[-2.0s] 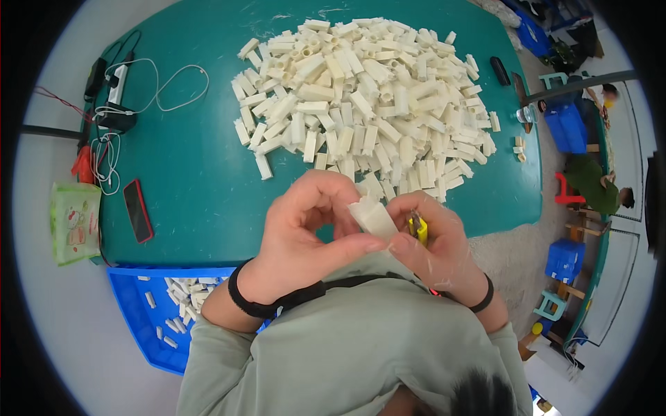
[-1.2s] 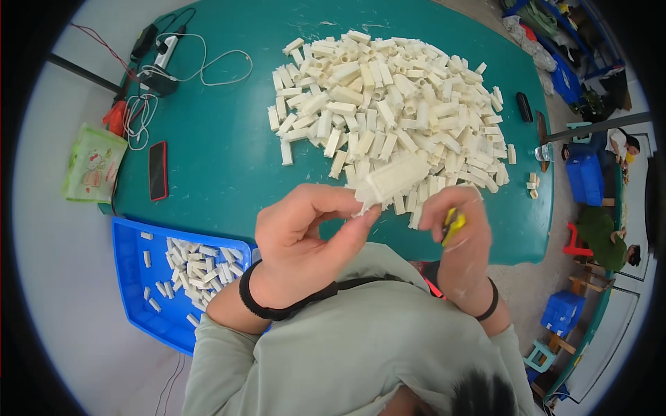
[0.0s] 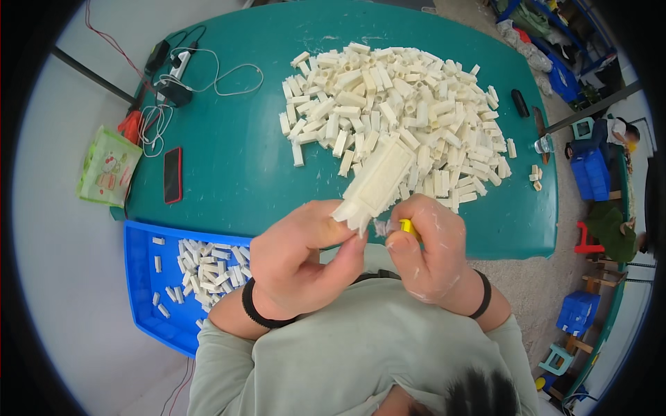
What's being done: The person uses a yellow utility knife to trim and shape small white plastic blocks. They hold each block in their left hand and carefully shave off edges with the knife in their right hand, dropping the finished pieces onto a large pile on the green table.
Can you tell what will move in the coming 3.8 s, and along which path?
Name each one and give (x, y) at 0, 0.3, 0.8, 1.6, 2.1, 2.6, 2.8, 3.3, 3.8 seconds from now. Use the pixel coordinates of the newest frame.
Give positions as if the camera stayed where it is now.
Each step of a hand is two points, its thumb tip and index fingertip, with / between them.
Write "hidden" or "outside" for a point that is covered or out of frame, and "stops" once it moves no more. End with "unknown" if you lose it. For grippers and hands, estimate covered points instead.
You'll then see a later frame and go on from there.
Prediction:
yellow utility knife: (405, 226) (433, 207) (409, 216) (394, 222) (396, 212) (400, 209) (395, 217) (403, 186) (393, 212)
cream plastic block: (377, 184) (370, 204) (345, 209) (332, 212) (343, 226) (338, 209) (337, 210) (350, 247) (325, 201)
left hand: (358, 237)/(348, 224) (345, 237)/(331, 216) (357, 234)/(358, 191) (354, 228)/(322, 192) (359, 239)/(339, 205) (351, 230)/(341, 189) (349, 225)/(339, 189) (354, 243)/(352, 208) (347, 227)/(331, 179)
right hand: (379, 236)/(397, 223) (392, 214)/(393, 189) (378, 231)/(387, 202) (367, 231)/(391, 226) (369, 214)/(395, 210) (376, 218)/(396, 216) (369, 225)/(393, 218) (377, 194)/(397, 196) (367, 223)/(387, 216)

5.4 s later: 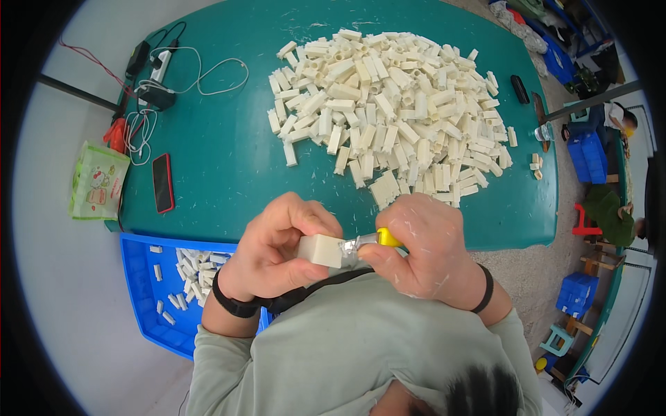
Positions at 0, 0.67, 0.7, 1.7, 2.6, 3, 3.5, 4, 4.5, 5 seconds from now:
yellow utility knife: (384, 237) (389, 226) (389, 226) (414, 187) (414, 185) (414, 209) (417, 211) (427, 216) (420, 232) (407, 237)
cream plastic block: (322, 251) (329, 228) (330, 228) hidden hidden hidden hidden hidden hidden hidden
white plastic block: hidden hidden hidden hidden (373, 201) (374, 236) (372, 243) (368, 251) (376, 203) (381, 189)
left hand: (326, 283)/(320, 241) (339, 235)/(323, 217) (340, 233)/(325, 217) (287, 176)/(278, 164) (366, 210)/(368, 154) (366, 240)/(373, 189) (363, 250)/(378, 198) (356, 261)/(369, 201) (357, 230)/(345, 203) (356, 232)/(346, 221)
right hand: (361, 238)/(394, 224) (365, 234)/(388, 232) (366, 234)/(389, 232) (400, 188)/(409, 200) (400, 192)/(405, 193) (390, 219)/(409, 210) (388, 218)/(415, 207) (403, 227)/(419, 215) (393, 243)/(412, 234) (373, 251)/(404, 238)

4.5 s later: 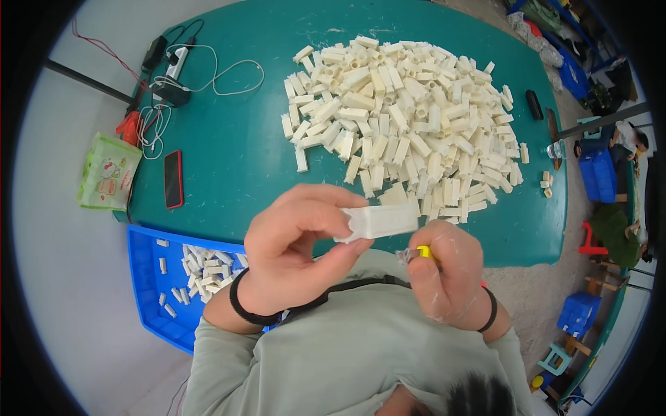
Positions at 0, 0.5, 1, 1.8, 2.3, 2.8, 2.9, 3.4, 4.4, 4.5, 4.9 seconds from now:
yellow utility knife: (423, 252) (409, 256) (411, 252) (447, 233) (427, 244) (415, 249) (413, 250) (412, 253) (419, 253) stops
white plastic block: (380, 222) (386, 208) (382, 206) (393, 228) (386, 224) (352, 236) (350, 237) (349, 245) (355, 257) (352, 250) (356, 256)
left hand: (360, 247)/(349, 221) (360, 248)/(349, 239) (357, 248)/(350, 240) (366, 253)/(357, 239) (354, 238)/(374, 196) (368, 255)/(346, 214) (366, 254)/(343, 215) (373, 258)/(342, 224) (375, 267)/(356, 233) (375, 264)/(356, 228) (378, 271)/(361, 236)
right hand: (394, 262)/(415, 253) (374, 268)/(406, 257) (377, 263)/(408, 251) (409, 249)/(421, 235) (390, 250)/(409, 218) (389, 260)/(406, 248) (388, 260)/(406, 249) (383, 264)/(409, 255) (387, 267)/(416, 253) (386, 270)/(416, 256) unknown

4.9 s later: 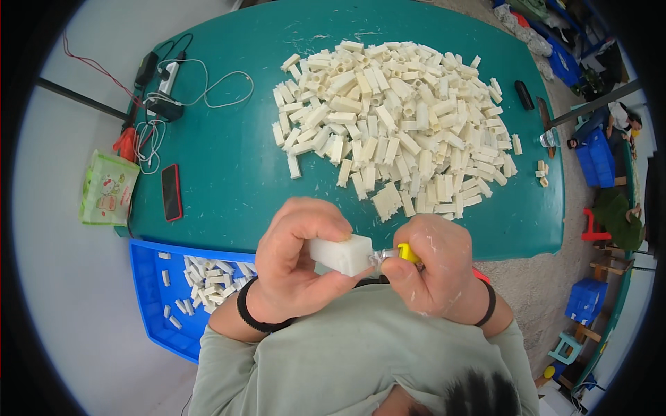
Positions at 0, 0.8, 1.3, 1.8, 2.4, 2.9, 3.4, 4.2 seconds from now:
yellow utility knife: (406, 252) (407, 249) (410, 235) (407, 251) (403, 255) (411, 238) (402, 253) (407, 256)
left hand: (366, 268)/(344, 233) (365, 277)/(350, 243) (365, 280)/(354, 243) (361, 275)/(351, 236) (358, 270)/(344, 231) (357, 276)/(350, 241) (355, 270)/(345, 234) (360, 277)/(351, 242)

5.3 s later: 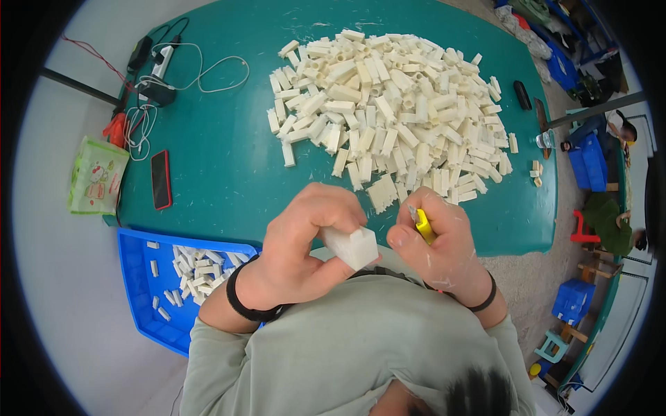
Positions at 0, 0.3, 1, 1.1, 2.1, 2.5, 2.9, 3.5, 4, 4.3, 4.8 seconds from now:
yellow utility knife: (421, 223) (412, 235) (407, 229) (407, 229) (401, 220) (396, 197) (397, 198) (398, 199) (397, 223) stops
white plastic block: (351, 245) (343, 223) (349, 241) (347, 241) (348, 250) (200, 244) hidden hidden hidden hidden hidden
white plastic block: (288, 154) (288, 154) (288, 154) (288, 154) (288, 154) (288, 154) (285, 147) (320, 171) (357, 170) (369, 174) (372, 168)
left hand: (369, 256)/(356, 222) (353, 250)/(343, 197) (351, 262)/(350, 224) (351, 266)/(349, 225) (348, 250)/(349, 237) (211, 244)/(199, 230) (288, 159)/(274, 149) (331, 208)/(321, 164) (347, 219)/(333, 198) (349, 225)/(343, 215) (348, 226)/(342, 220)
right hand: (384, 238)/(403, 229) (383, 253)/(404, 237) (372, 245)/(410, 229) (375, 240)/(412, 226) (374, 224)/(397, 231) (395, 200)/(405, 215) (405, 191)/(413, 205) (375, 206)/(388, 208) (371, 236)/(389, 231) (367, 243)/(388, 238) (366, 239)/(392, 232)

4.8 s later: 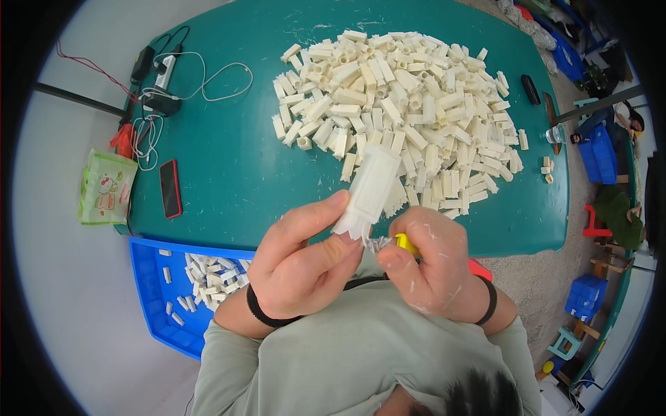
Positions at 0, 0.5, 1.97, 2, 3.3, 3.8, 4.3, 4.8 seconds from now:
yellow utility knife: (402, 241) (431, 222) (406, 250) (406, 250) (407, 257) (406, 258) (412, 237) (415, 239)
white plastic block: (368, 192) (373, 211) (343, 244) (344, 245) (346, 261) (345, 255) (354, 276) (351, 251)
left hand: (353, 239)/(345, 236) (356, 245)/(344, 240) (365, 257)/(332, 227) (365, 258)/(331, 228) (362, 279)/(347, 240) (363, 274)/(346, 236) (369, 296)/(366, 264) (371, 263)/(362, 220)
right hand: (370, 254)/(397, 244) (401, 240)/(406, 225) (373, 264)/(401, 250) (372, 266)/(401, 250) (376, 272)/(407, 252) (375, 275)/(408, 253) (386, 239)/(415, 231) (378, 263)/(403, 244)

